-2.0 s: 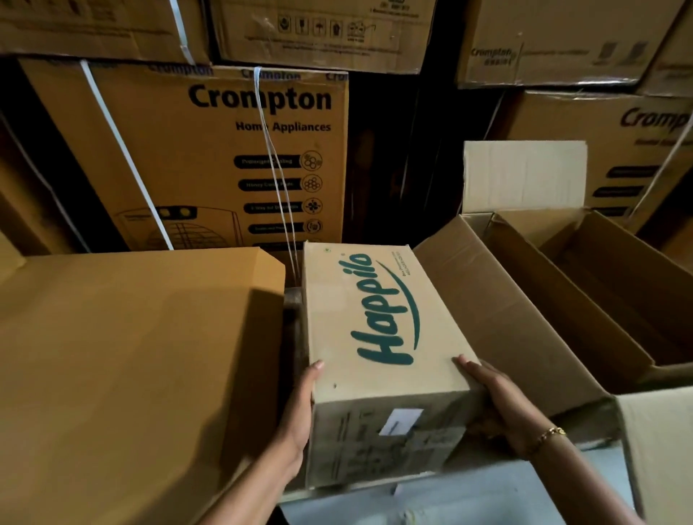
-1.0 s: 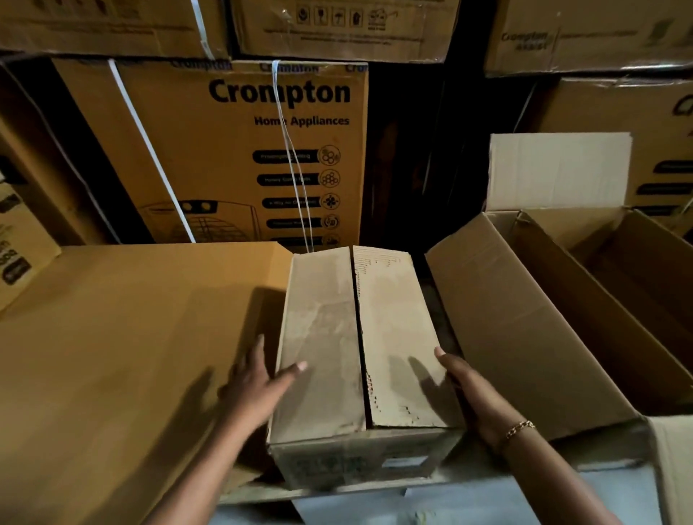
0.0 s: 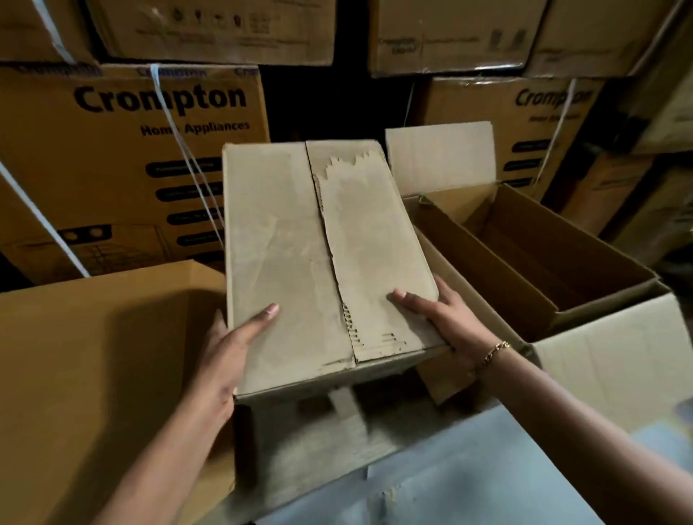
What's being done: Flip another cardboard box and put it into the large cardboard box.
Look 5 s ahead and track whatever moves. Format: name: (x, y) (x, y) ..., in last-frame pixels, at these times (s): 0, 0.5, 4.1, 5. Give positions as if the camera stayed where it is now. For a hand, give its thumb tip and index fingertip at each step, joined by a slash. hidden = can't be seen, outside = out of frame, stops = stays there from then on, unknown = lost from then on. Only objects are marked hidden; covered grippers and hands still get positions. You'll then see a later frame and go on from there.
brown Happilo cardboard box: (330, 271) (623, 80) (610, 207) (544, 247)
left hand: (274, 306)/(248, 296) (555, 126)/(478, 116) (584, 158)/(543, 178) (546, 285)/(509, 272)
right hand: (399, 297)/(406, 275) outside (647, 155)/(623, 164) (582, 273)/(558, 254)

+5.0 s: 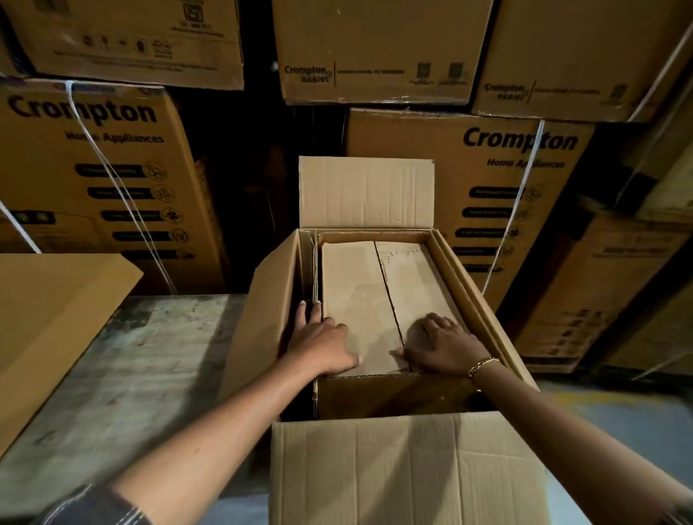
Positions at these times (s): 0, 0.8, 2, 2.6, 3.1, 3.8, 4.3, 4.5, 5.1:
brown Happilo cardboard box: (384, 308) (405, 307) (391, 306) (395, 338) (390, 333) (382, 334) (377, 309) stops
left hand: (363, 355)/(344, 329) (315, 307)/(314, 266) (345, 349)/(354, 336) (382, 368)/(346, 377) (381, 362)/(347, 364) (383, 285)/(372, 283) (368, 244)/(356, 210) (367, 250)/(355, 211) (363, 246)/(356, 213)
right hand: (398, 350)/(420, 321) (520, 338)/(517, 309) (462, 312)/(464, 340) (443, 362)/(451, 371) (427, 357)/(445, 363) (382, 289)/(398, 281) (390, 238)/(395, 211) (383, 238)/(394, 214) (388, 244)/(398, 216)

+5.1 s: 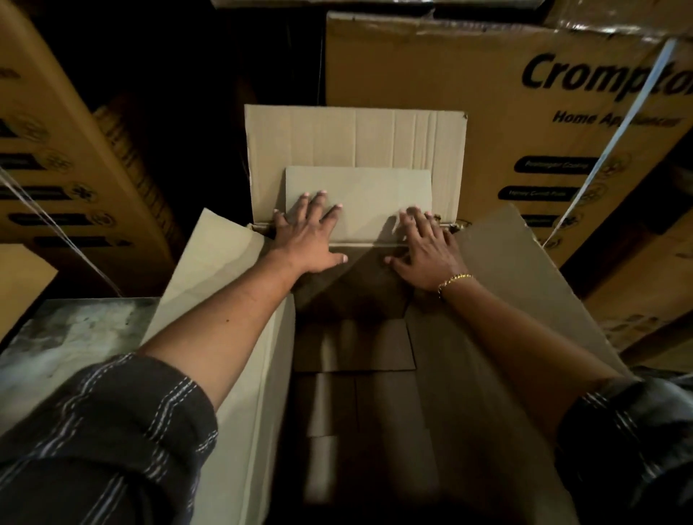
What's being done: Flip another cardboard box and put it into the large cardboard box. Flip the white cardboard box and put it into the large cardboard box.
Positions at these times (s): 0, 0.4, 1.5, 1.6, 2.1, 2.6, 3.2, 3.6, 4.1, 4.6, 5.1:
brown Happilo cardboard box: (363, 363) (289, 448) stops
left hand: (346, 258)/(338, 203) (347, 306)/(334, 244) unknown
right hand: (386, 257)/(403, 210) (411, 312)/(423, 253) outside unknown

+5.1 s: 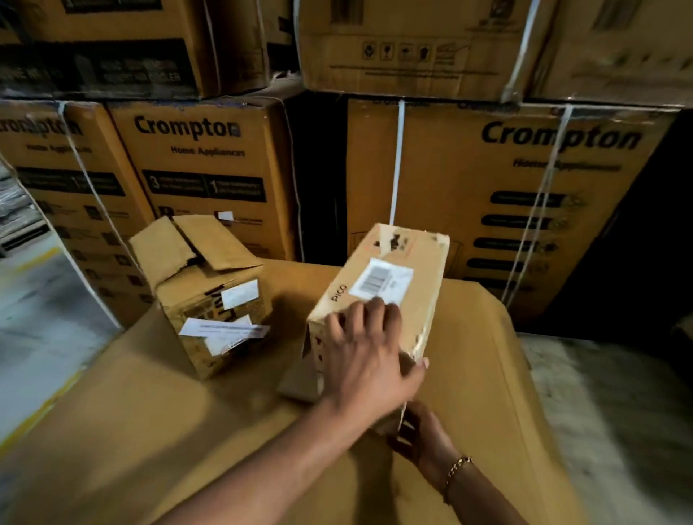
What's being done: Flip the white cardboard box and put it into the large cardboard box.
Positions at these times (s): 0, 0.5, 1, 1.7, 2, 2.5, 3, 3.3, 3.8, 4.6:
white cardboard box with torn patches: (379, 314) (375, 354) (379, 368) (418, 410) (427, 418) (682, 467) outside outside outside outside
left hand: (423, 361)/(390, 311) (360, 339)/(329, 309) (407, 380)/(393, 343) (358, 393)/(334, 379) (384, 412)/(367, 409) (662, 500)/(613, 480) outside outside outside outside
right hand: (403, 406)/(388, 409) (443, 376)/(435, 373) (455, 406)/(443, 406) (482, 437)/(479, 444) (483, 440)/(505, 447) outside outside outside outside outside

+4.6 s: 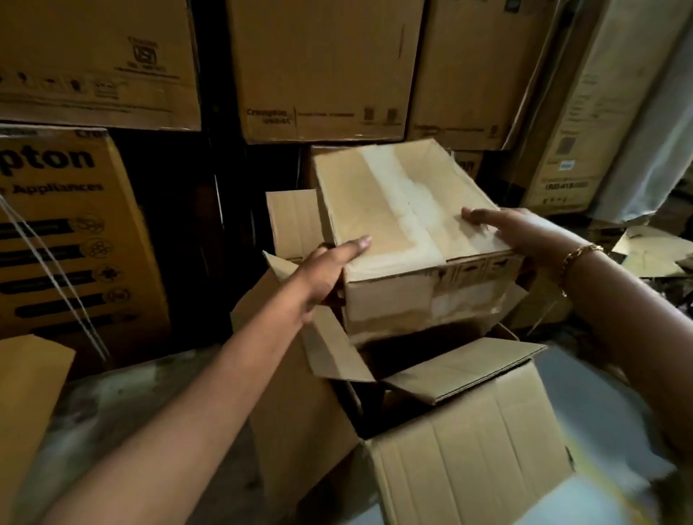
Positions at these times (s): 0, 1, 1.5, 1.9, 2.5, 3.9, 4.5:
white cardboard box with torn patches: (417, 238) (425, 320) (393, 269) (397, 284) (388, 328) (396, 326) (388, 328)
left hand: (372, 237)/(370, 251) (378, 281)/(369, 304) (362, 278)/(365, 281) (373, 310)/(362, 308) (381, 343)/(358, 338) (351, 329)/(347, 313) (359, 321)/(340, 305)
right hand: (462, 212)/(475, 225) (430, 273)/(446, 289) (420, 255)/(428, 264) (425, 288)/(426, 287) (417, 333)/(414, 325) (445, 301)/(435, 298) (385, 306)/(380, 280)

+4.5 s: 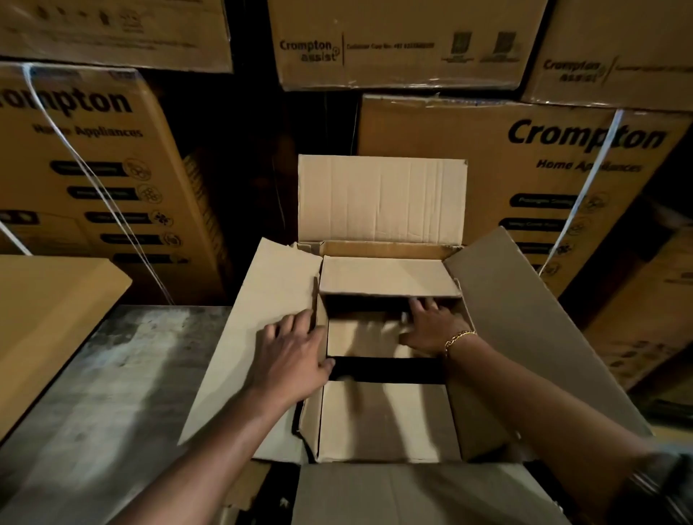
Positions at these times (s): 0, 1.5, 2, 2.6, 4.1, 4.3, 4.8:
white cardboard box with torn patches: (384, 373) (389, 379) (382, 375) (388, 373) (397, 369) (400, 362) (399, 348)
left hand: (333, 357)/(324, 325) (376, 309)/(358, 267) (325, 341)/(328, 300) (328, 363)/(329, 329) (368, 404)/(347, 354) (361, 399)/(337, 368) (368, 391)/(348, 341)
right hand: (397, 339)/(410, 298) (368, 359)/(375, 359) (407, 388)/(396, 357) (431, 405)/(419, 373) (395, 344)/(390, 319) (402, 301)/(407, 295) (412, 270)/(422, 269)

